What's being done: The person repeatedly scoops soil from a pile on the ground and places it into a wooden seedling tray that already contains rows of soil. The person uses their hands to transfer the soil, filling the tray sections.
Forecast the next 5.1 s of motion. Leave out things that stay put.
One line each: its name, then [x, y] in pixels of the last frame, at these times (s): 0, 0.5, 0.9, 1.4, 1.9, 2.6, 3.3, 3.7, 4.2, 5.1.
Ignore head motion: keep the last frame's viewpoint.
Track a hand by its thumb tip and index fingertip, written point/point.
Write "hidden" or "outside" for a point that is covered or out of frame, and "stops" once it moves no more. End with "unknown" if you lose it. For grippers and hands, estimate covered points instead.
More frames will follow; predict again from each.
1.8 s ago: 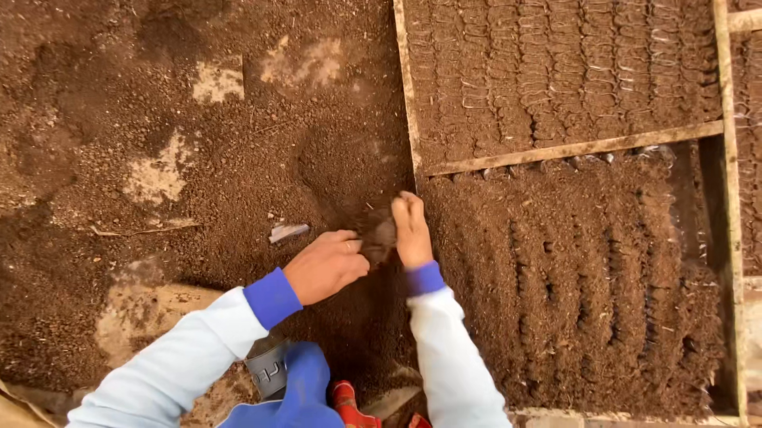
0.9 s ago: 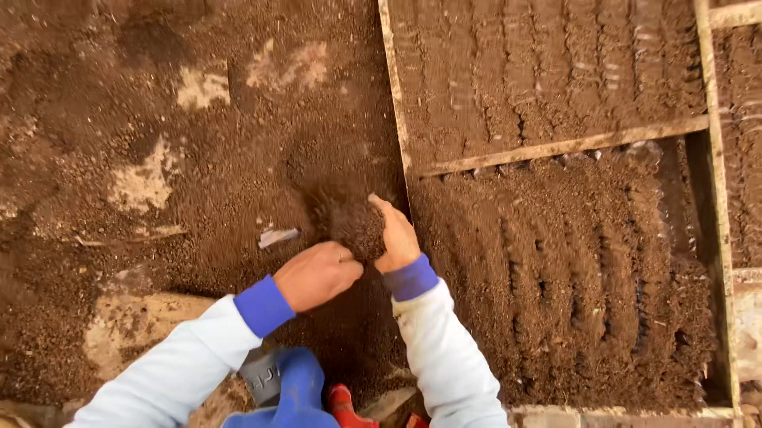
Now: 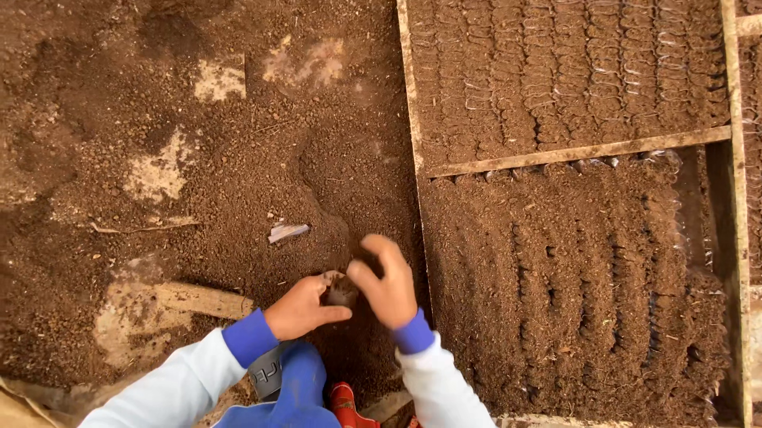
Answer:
small clear plastic seedling bag: [341, 290] [377, 285] [716, 250] hidden hidden hidden hidden hidden hidden hidden
small clear plastic seedling bag: hidden hidden hidden [293, 232] [341, 258] [362, 279] [355, 256] [340, 289] [337, 292] [722, 230]
left hand: [351, 311]/[351, 293] [366, 294]/[376, 242] [279, 229]/[280, 221] [280, 235]/[287, 231] [340, 260]/[352, 258] [372, 277]/[373, 283] [349, 269]/[348, 268] [354, 308]/[355, 287] [347, 303]/[352, 289] [277, 234]/[277, 225]
right hand: [348, 267]/[353, 255] [381, 299]/[382, 264] [726, 256]/[711, 238] [585, 234]/[582, 209] [339, 169]/[331, 171] [379, 206]/[374, 208] [383, 226]/[366, 212] [357, 301]/[373, 251] [341, 277]/[352, 261] [727, 232]/[705, 219]

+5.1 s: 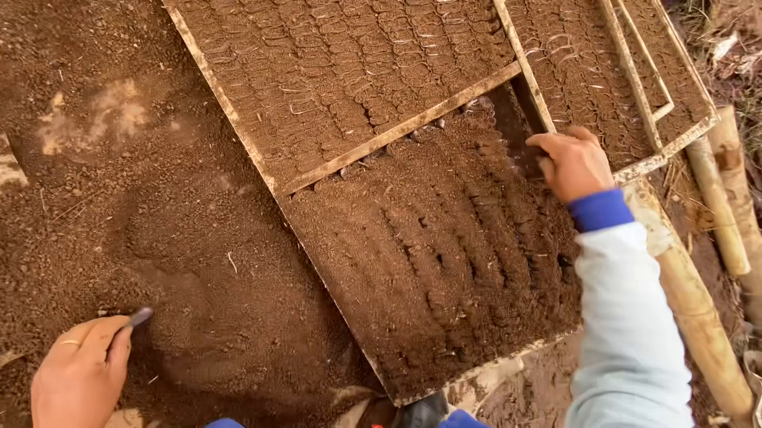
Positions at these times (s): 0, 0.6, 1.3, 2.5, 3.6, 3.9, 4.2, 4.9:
small clear plastic seedling bag: [532, 158] [534, 174] [535, 190] stops
small clear plastic seedling bag: hidden [141, 333] [206, 349] [245, 321] [231, 383] [220, 366] [241, 353] [243, 348]
small clear plastic seedling bag: hidden hidden hidden hidden [232, 334] [226, 319] [250, 295] [189, 258]
left hand: [127, 334]/[123, 323] [117, 351]/[128, 335] [188, 352]/[204, 342] [252, 330]/[253, 326] [260, 405]/[252, 372] [253, 374]/[237, 354] [259, 365]/[242, 338] [252, 360]/[228, 304]
right hand: [537, 157]/[520, 152] [318, 204]/[301, 162] [203, 368]/[210, 329] [224, 255]/[221, 280] [253, 362]/[234, 321] [222, 377]/[231, 356] [251, 289]/[266, 277] [247, 360]/[229, 324]

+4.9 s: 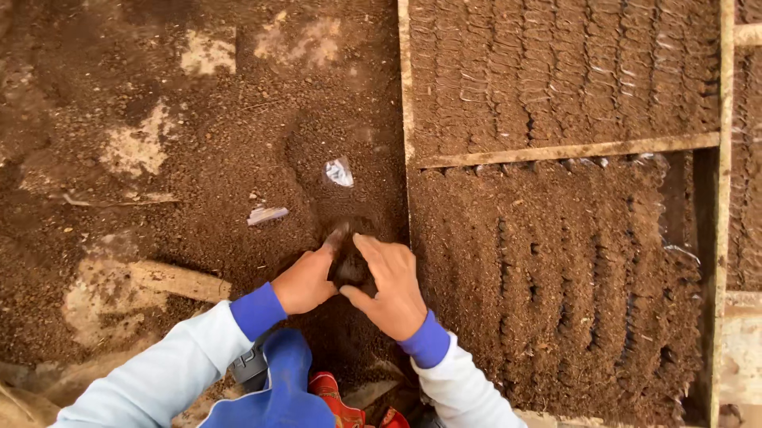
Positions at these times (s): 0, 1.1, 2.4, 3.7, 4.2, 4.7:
small clear plastic seedling bag: [339, 172] [339, 172] [304, 233] [343, 255] [345, 272] hidden
left hand: [353, 280]/[349, 225] [334, 270]/[351, 240] [286, 215]/[297, 216] [337, 266]/[339, 264] [346, 271]/[347, 274] [346, 274]/[345, 269]
right hand: [348, 278]/[350, 240] [394, 190]/[395, 173] [280, 126]/[275, 122] [380, 171]/[363, 169] [364, 187]/[366, 195] [348, 188]/[358, 190]

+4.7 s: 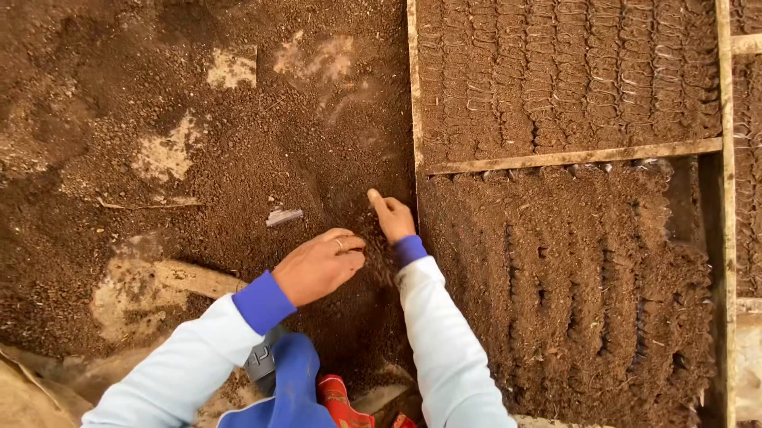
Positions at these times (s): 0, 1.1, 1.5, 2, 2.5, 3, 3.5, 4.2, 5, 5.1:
small clear plastic seedling bag: hidden [350, 283] [384, 283] [671, 240] hidden hidden hidden hidden hidden hidden
small clear plastic seedling bag: hidden hidden hidden hidden [284, 213] [327, 267] [329, 295] [359, 271] [372, 276] [372, 264]
left hand: [363, 272]/[362, 268] [355, 293]/[348, 269] [366, 281]/[376, 226] [279, 222]/[273, 222] [274, 219]/[270, 216] [318, 246]/[324, 245] [327, 280]/[334, 277] [359, 263]/[363, 262] [370, 282]/[370, 278] [368, 277]/[366, 275]
right hand: [367, 193]/[376, 196] [361, 246]/[353, 244] [401, 286]/[403, 263] [681, 247]/[671, 232] [445, 183]/[435, 167] [359, 175]/[345, 175] [342, 282]/[338, 282] [360, 174]/[340, 190] [396, 207]/[378, 210] [411, 211]/[393, 210]

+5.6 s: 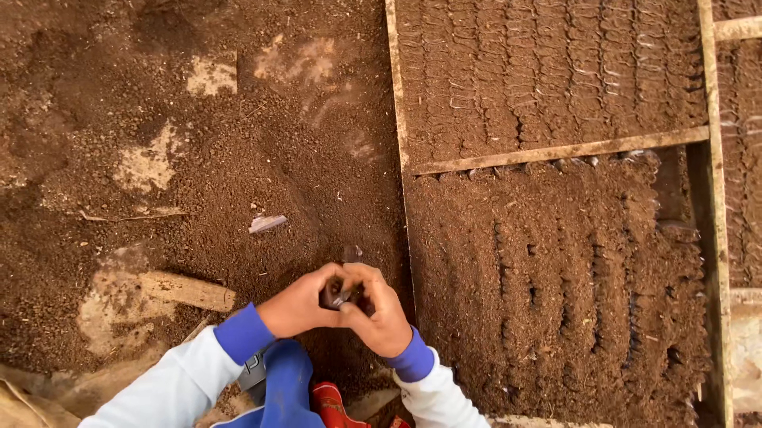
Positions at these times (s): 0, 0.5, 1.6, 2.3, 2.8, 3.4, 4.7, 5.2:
small clear plastic seedling bag: [341, 294] [330, 272] [673, 212] hidden hidden hidden hidden hidden
small clear plastic seedling bag: hidden hidden [405, 266] [374, 286] [350, 302] [311, 290] [349, 280] [345, 285]
left hand: [352, 317]/[353, 286] [346, 287]/[330, 292] [338, 302]/[349, 257] [343, 274]/[360, 253] [340, 296]/[338, 305] [292, 279]/[293, 286] [349, 284]/[353, 279] [345, 285]/[346, 282]
right hand: [346, 308]/[348, 267] [330, 275]/[343, 273] [697, 215]/[675, 198] [374, 300]/[390, 273] [339, 302]/[344, 298] [353, 257]/[365, 242] [357, 200]/[352, 221] [365, 241]/[357, 204]

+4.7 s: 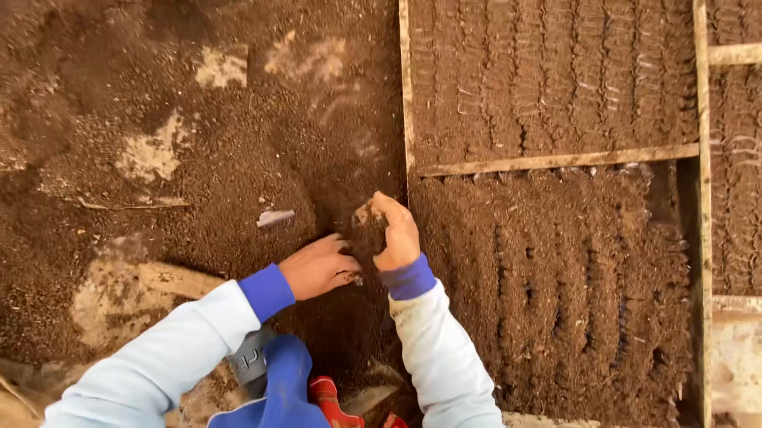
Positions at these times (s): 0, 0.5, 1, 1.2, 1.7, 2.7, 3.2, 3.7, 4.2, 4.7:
small clear plastic seedling bag: [355, 273] [352, 278] [348, 284] [345, 284] [351, 285] [651, 218] hidden hidden hidden hidden
small clear plastic seedling bag: hidden hidden hidden hidden hidden [276, 213] [344, 256] [359, 266] [357, 252] [355, 269]
left hand: [357, 277]/[360, 272] [353, 278]/[354, 274] [357, 297]/[355, 285] [353, 302]/[352, 284] [359, 293]/[342, 287] [262, 219]/[261, 214] [331, 245]/[342, 248] [365, 262]/[370, 265] [356, 264]/[358, 260] [358, 273]/[357, 265]
right hand: [370, 195]/[364, 215] [371, 237]/[363, 200] [365, 292]/[362, 254] [354, 281]/[376, 245] [364, 261]/[356, 253] [655, 222]/[651, 204] [336, 184]/[348, 164] [358, 189]/[360, 194] [354, 184]/[365, 189] [365, 274]/[360, 238]

